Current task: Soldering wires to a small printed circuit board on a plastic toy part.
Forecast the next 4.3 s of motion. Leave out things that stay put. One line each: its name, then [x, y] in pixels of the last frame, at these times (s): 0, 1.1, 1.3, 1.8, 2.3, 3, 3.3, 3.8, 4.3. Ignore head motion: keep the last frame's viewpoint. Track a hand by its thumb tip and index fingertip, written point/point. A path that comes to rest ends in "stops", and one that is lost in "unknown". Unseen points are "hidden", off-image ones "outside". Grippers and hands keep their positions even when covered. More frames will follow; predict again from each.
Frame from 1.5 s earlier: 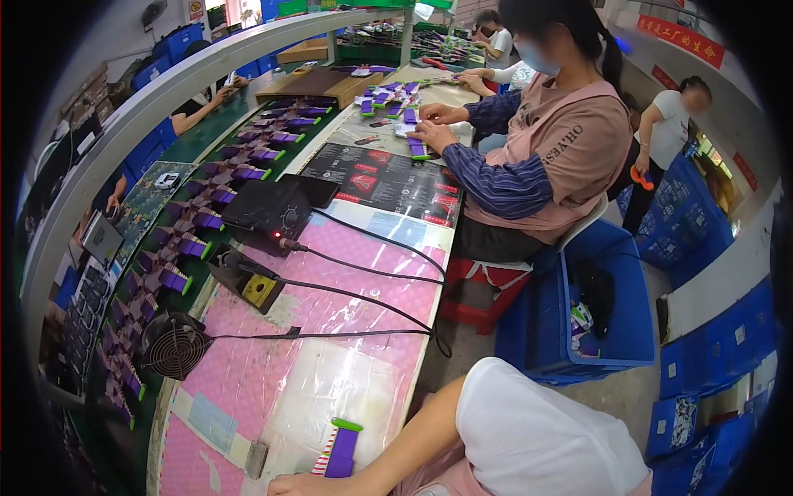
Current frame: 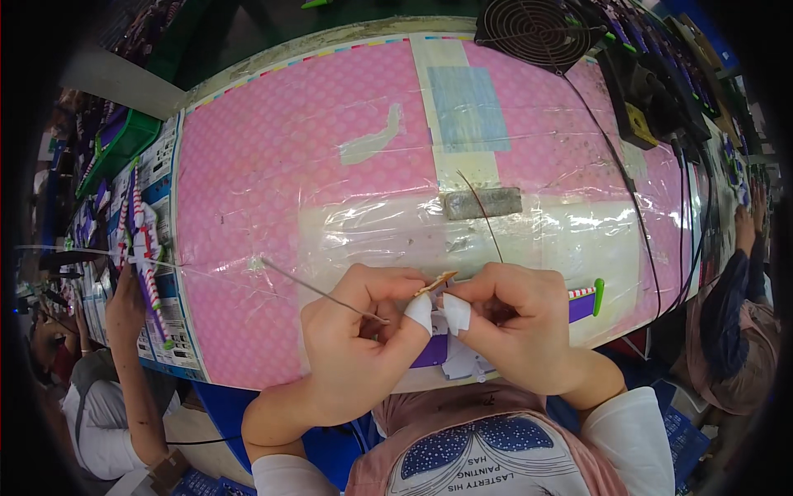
small green circuit board: [436, 283] [453, 285] [454, 285] [451, 281] [452, 287] [460, 306] [464, 317] [460, 303] [477, 277]
thin silver solder wire: [325, 294] [311, 317] [318, 325] [319, 346] [343, 299] [388, 312] [333, 343] [405, 245] [465, 184]
left hand: [423, 304]/[414, 286] [428, 315]/[429, 293] [427, 315]/[429, 294] [429, 318]/[428, 297] [436, 319]/[430, 307] [447, 340]/[439, 332] [455, 349]/[447, 342] [434, 329]/[436, 289] [440, 295]/[441, 281]
right hand: [444, 309]/[458, 301] [446, 314]/[460, 308] [449, 312]/[462, 308] [452, 312]/[454, 303] [460, 305]/[453, 294] [471, 317]/[469, 305] [477, 326]/[473, 311] [478, 317]/[473, 307] [514, 246]/[523, 246]

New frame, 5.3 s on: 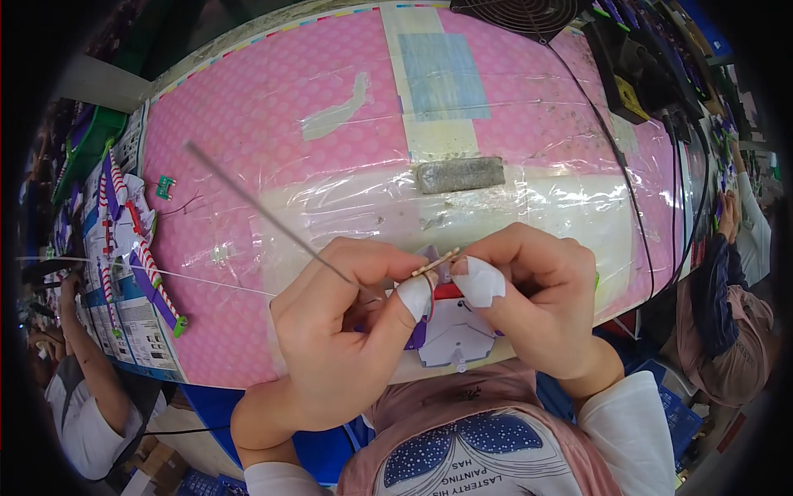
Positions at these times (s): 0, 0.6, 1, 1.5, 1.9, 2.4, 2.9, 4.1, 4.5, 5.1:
purple and white toy wing assembly: [454, 327] [454, 327] [454, 327] [454, 327] [454, 327] [454, 327] [454, 327] [454, 327] [468, 321] outside
small green circuit board: [436, 262] [441, 263] [462, 266] [459, 183] [453, 178] [453, 178] [453, 178] [453, 178] hidden hidden
black-handled soldering iron: [648, 72] [648, 72] [648, 72] [648, 72] [657, 69] [564, 205] [559, 208] [707, 120] [649, 76] [649, 76]
thin silver solder wire: [275, 218] [294, 231] [556, 405] [553, 202] [184, 221] [400, 239] [409, 222] hidden hidden hidden
left hand: [413, 283]/[409, 265] [423, 289]/[418, 266] [441, 305]/[446, 287] [437, 227]/[438, 202] [358, 225]/[343, 225] [375, 270]/[369, 263] [382, 264]/[372, 258] [411, 203]/[404, 178] [240, 340]/[298, 328] [149, 374]/[160, 341]
right hand: [463, 274]/[463, 271] [459, 277]/[456, 270] [482, 276]/[465, 267] [456, 152]/[469, 142] [681, 71]/[651, 67] [611, 196]/[597, 207] [599, 192]/[589, 211] [713, 108]/[704, 118] [562, 351]/[546, 328] outside

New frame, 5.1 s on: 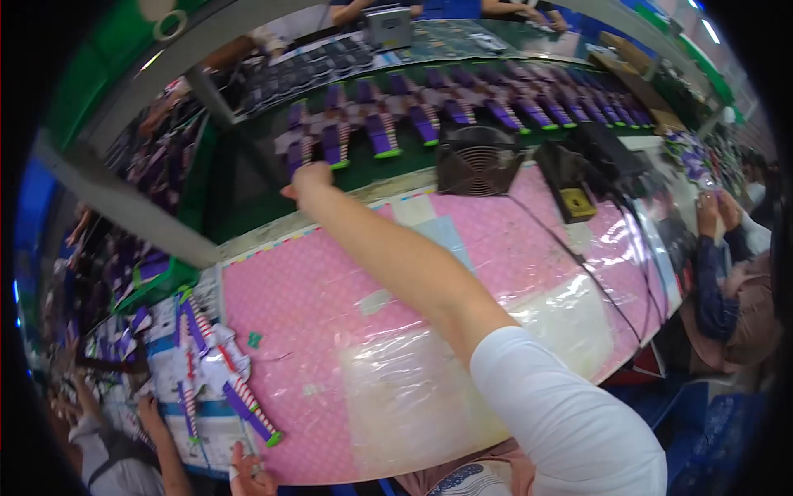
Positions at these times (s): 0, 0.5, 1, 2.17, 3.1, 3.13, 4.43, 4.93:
purple and white toy wing assembly: [221, 362] [337, 389] [497, 393] [497, 390] [494, 397] stops
small green circuit board: [254, 340] hidden hidden hidden [468, 337] [470, 336] [460, 387] [465, 385]
left hand: [237, 468]/[245, 446] [289, 431]/[293, 399] [397, 464]/[379, 415] [459, 486]/[466, 473] [469, 360]/[462, 348] [467, 367]/[464, 352] [452, 403]/[442, 391] [458, 406]/[451, 398]
right hand: [304, 165]/[303, 164] [271, 346]/[276, 352] [465, 391]/[471, 376] [500, 422]/[491, 418] [492, 408]/[486, 403] [492, 395]/[486, 387] [474, 398]/[471, 393] [476, 395]/[472, 389]

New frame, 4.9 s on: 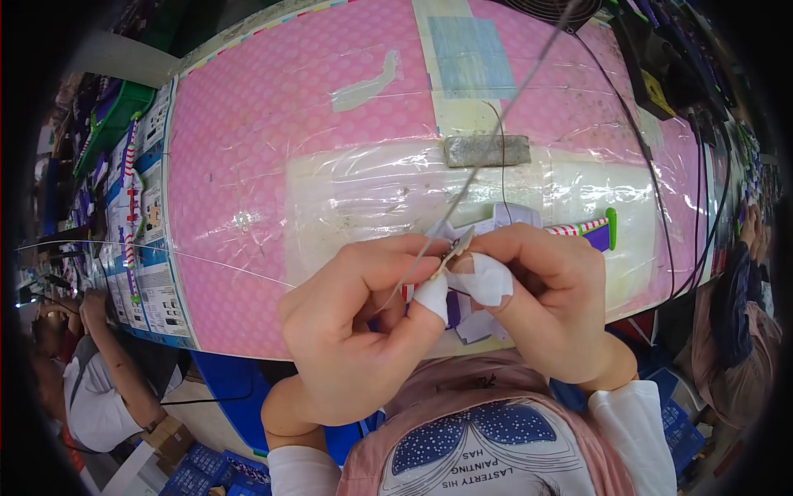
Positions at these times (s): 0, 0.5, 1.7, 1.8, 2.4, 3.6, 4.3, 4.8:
small green circuit board: [454, 252] [480, 248] [468, 210] [469, 208] [475, 219] [512, 229] [483, 154] [483, 154]
black-handled soldering iron: [672, 66] [672, 66] [672, 66] [672, 66] [672, 66] [672, 66] [685, 123] [688, 182]
thin silver solder wire: [477, 167] [186, 175] [416, 147] [416, 124] [453, 175] [652, 307] [507, 241] [411, 207]
left hand: [434, 286]/[424, 269] [458, 290]/[459, 276] [451, 233]/[442, 218] [450, 232]/[442, 218] [452, 247]/[450, 223] [482, 272]/[494, 237] [426, 201]/[412, 160] [367, 261]/[354, 239]
right hand: [467, 274]/[462, 262] [481, 274]/[480, 252] [534, 239]/[540, 217] [528, 240]/[534, 216] [489, 241]/[488, 225] [522, 237]/[513, 242] [664, 54]/[632, 54] [712, 194]/[691, 174]

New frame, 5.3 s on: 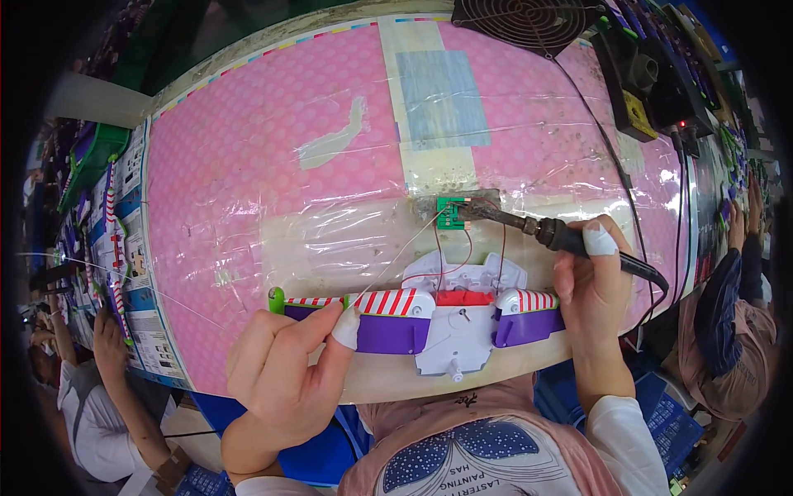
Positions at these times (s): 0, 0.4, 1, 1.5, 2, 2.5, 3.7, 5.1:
purple and white toy wing assembly: [460, 329] [460, 329] [460, 329] [460, 329] [460, 329] [460, 329] [350, 213] hidden
purple and white toy wing assembly: hidden [127, 243] [127, 243] [127, 243] [127, 243] [127, 243] hidden [433, 352]
black-handled soldering iron: [558, 236] [558, 235] [561, 243] [565, 247] [562, 247] [565, 248] [658, 86] [658, 86]
thin silver solder wire: [392, 260] [391, 262] [386, 283] [337, 247] [335, 255] [340, 267] hidden hidden
left hand: [349, 322]/[333, 305] [347, 322]/[332, 305] [349, 328]/[333, 315] [303, 290]/[289, 284] [300, 296]/[284, 295] [306, 303]/[292, 303] [227, 366]/[277, 356] [296, 370]/[308, 329]
right hand: [597, 222]/[577, 237] [594, 224]/[573, 236] [602, 225]/[579, 237] [597, 230]/[581, 249] [599, 231]/[581, 248] [604, 233]/[586, 250] [510, 297]/[489, 294] [540, 363]/[509, 300]

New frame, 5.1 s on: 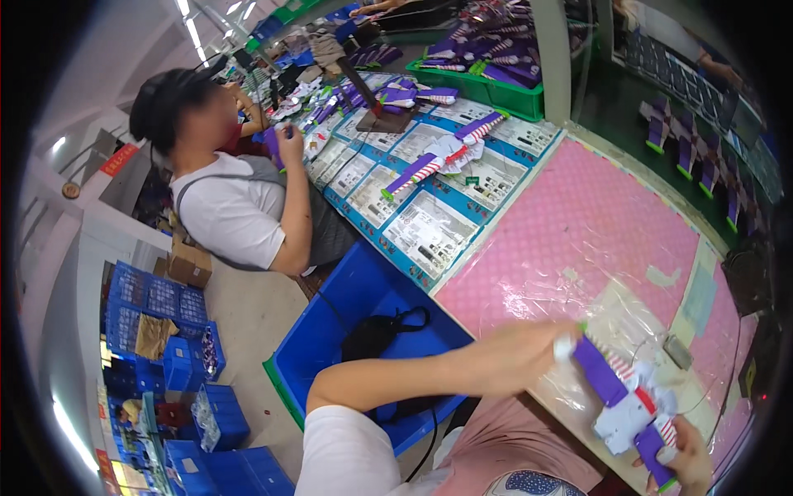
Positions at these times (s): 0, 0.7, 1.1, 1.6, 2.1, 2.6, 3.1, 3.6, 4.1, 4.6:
purple and white toy wing assembly: [634, 407] [618, 428] stops
thin silver solder wire: hidden hidden hidden [657, 297] [621, 297] [623, 290] [610, 288] [664, 365] [692, 424] [691, 425]
left hand: [573, 364]/[586, 352] [600, 353]/[598, 349] [639, 390]/[635, 382] [646, 395]/[648, 380] [636, 379]/[638, 366] [632, 389]/[639, 376] [633, 390]/[645, 377] [633, 407]/[644, 396] [636, 414]/[644, 400] [636, 416]/[644, 402]
right hand: [658, 448]/[657, 416] [662, 388]/[670, 367] [643, 415]/[654, 393] [653, 404]/[646, 395] [640, 405]/[644, 395] [636, 403]/[639, 393] [640, 400]/[639, 392] [647, 406]/[646, 412] [650, 410]/[649, 411] [651, 410]/[651, 407]

